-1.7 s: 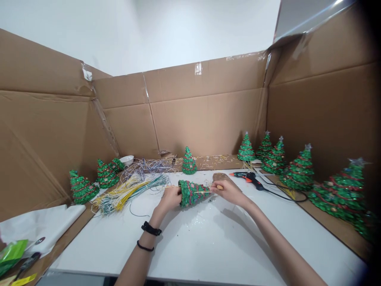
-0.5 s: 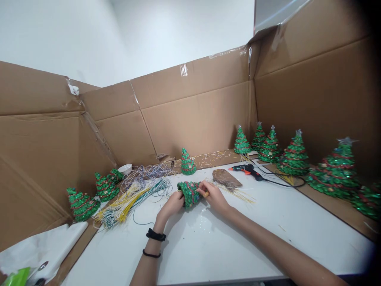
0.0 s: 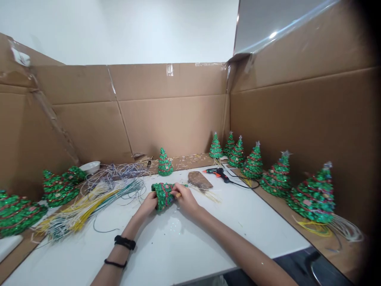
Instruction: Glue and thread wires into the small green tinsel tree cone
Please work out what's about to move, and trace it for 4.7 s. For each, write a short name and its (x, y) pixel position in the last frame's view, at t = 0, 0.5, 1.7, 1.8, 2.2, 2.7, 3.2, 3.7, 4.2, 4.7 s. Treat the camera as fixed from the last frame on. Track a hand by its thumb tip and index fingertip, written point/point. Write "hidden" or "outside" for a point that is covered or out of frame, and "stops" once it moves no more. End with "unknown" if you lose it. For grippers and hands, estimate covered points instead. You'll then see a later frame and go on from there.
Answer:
small green tinsel tree cone: (164, 195) (168, 196) (173, 195) stops
black and orange hot glue gun: (218, 172) (218, 172) (218, 172) (217, 170) (194, 171) (187, 178) (187, 179) (187, 177) (216, 168) (218, 172)
left hand: (165, 198)/(166, 198) (168, 199)/(171, 198) (171, 200)/(174, 198) (171, 199)/(174, 197) (168, 202)/(173, 198) (168, 202)/(173, 196) (169, 202)/(173, 197) (169, 201)/(174, 195) (169, 201)/(172, 197) (173, 198)/(175, 196)
right hand: (175, 191)/(176, 195) (176, 190)/(179, 195) (217, 176)/(223, 174) (217, 174)/(222, 173) (200, 177)/(200, 170) (195, 183)/(193, 177) (195, 184)/(193, 177) (196, 182)/(193, 175) (214, 172)/(219, 172) (215, 173)/(221, 172)

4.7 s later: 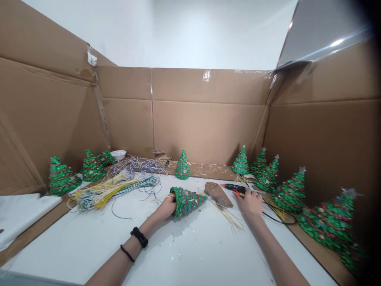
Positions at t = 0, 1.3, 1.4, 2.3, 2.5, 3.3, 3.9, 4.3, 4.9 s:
wooden-handled threading tool: hidden (197, 207) (196, 206) (197, 199) stops
right hand: (235, 188)/(242, 190) (191, 197)/(192, 203) (191, 197)/(193, 204) (192, 195)/(190, 189) (190, 195)/(187, 190) (188, 197)/(187, 191) stops

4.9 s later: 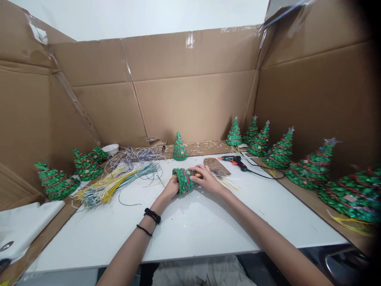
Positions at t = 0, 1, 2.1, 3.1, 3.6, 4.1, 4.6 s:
wooden-handled threading tool: (197, 175) hidden (209, 189) (213, 175) (202, 163) (195, 172) (196, 174)

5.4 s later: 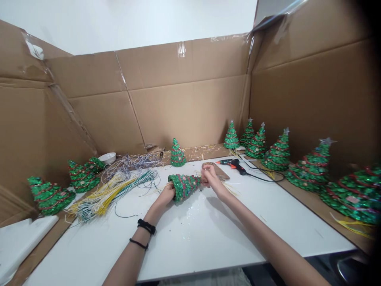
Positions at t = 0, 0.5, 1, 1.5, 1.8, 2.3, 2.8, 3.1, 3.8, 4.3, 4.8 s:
wooden-handled threading tool: (208, 169) (215, 177) (214, 181) (211, 183) (209, 182) (213, 180) (212, 182) (212, 183) (200, 184) stops
left hand: (182, 189)/(184, 186) (175, 194)/(176, 191) (177, 185)/(178, 189) (178, 187)/(179, 190) (179, 187)/(179, 190) (181, 191)/(181, 189) (181, 190)/(184, 184) (182, 188)/(183, 185) (188, 187)/(190, 186) stops
right hand: (201, 171)/(203, 167) (202, 168)/(204, 175) (201, 170)/(201, 188) (194, 173)/(200, 190) (193, 174)/(199, 190) (198, 170)/(202, 187) (197, 172)/(200, 189) (197, 173)/(201, 190) (189, 183)/(194, 184) (191, 189)/(193, 187) (190, 189)/(192, 187)

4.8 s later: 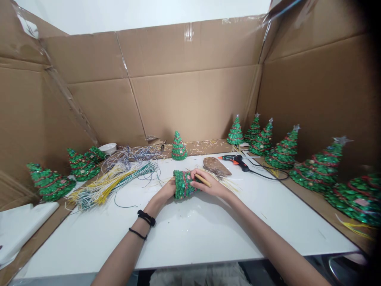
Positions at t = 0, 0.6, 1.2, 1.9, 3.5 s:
wooden-handled threading tool: (202, 180) (202, 181) (201, 184) (198, 187) (216, 186)
left hand: (188, 183)/(191, 181) (189, 182)/(189, 185) (188, 183)/(188, 187) (188, 183)/(189, 185) (178, 185)/(180, 188)
right hand: (191, 183)/(193, 181) (191, 183)/(195, 182) (190, 183)/(193, 182) (189, 183)/(193, 185) (198, 175)/(204, 192)

